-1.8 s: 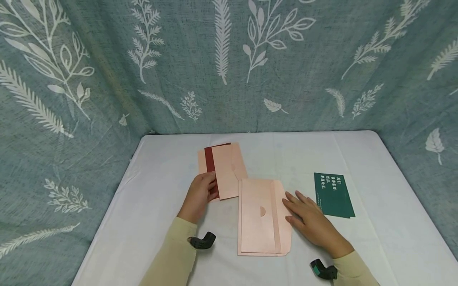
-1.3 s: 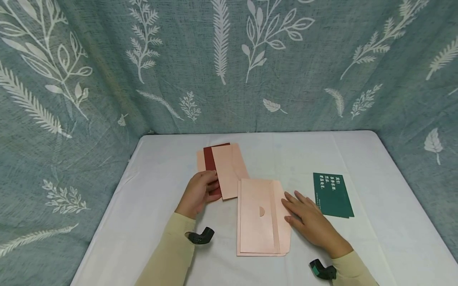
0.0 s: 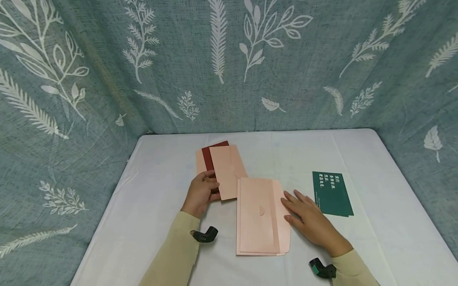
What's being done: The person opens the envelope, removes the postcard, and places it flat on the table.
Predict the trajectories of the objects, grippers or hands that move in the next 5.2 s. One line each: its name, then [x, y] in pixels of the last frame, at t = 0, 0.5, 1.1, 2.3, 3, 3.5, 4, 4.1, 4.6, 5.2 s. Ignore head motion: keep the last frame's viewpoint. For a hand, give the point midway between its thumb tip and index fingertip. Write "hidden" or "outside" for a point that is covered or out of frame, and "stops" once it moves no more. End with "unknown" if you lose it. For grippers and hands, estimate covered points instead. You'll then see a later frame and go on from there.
pink envelope: [228, 172] [221, 167] [215, 163] [223, 165] [242, 181] [251, 195] [254, 206] [255, 208] [254, 212] [256, 212]
left hand: [209, 175] [201, 172] [194, 169] [202, 174] [218, 187] [226, 198] [229, 209] [229, 210] [229, 213] [229, 208]

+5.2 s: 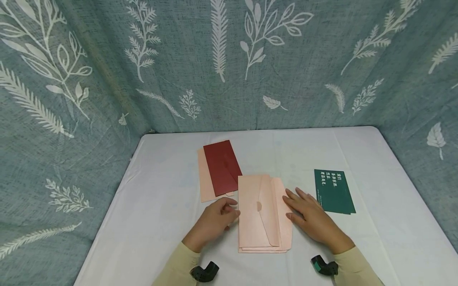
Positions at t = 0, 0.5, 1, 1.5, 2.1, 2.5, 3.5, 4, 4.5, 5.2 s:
left hand: [230, 206] [240, 206] [247, 220] [245, 222] unknown

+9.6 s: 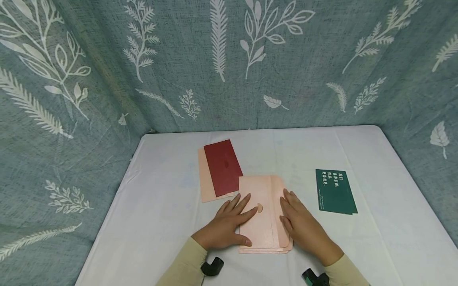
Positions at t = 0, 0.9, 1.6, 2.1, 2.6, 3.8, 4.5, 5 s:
right hand: [270, 205] [270, 205] [270, 205] [271, 205] [271, 206] [270, 205] [263, 204] [261, 208]

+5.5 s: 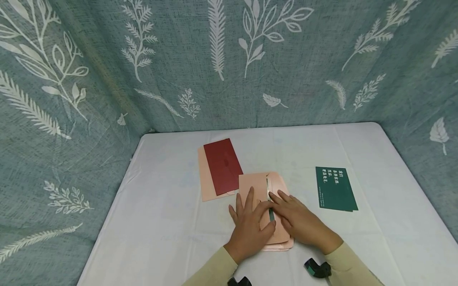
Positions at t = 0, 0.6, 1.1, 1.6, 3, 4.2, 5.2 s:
right hand: [262, 205] [263, 205] [264, 206] [267, 205] [274, 201] [282, 193] [285, 191]

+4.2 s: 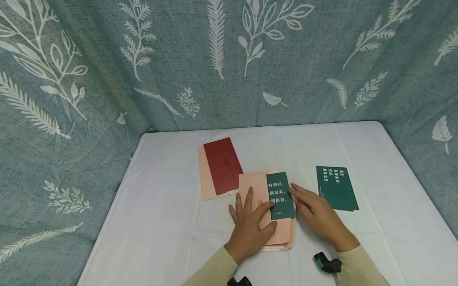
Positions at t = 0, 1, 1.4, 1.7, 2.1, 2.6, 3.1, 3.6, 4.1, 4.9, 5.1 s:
green postcard with white text: [278, 195] [278, 195] [278, 196] [278, 195] [278, 196] [279, 196] [282, 196] [286, 193] [289, 190] [303, 183] [307, 182]
right hand: [282, 192] [285, 190] [283, 194] [282, 195] [280, 195] [279, 196] [284, 194] [289, 191] [293, 189] [306, 184] [310, 182]

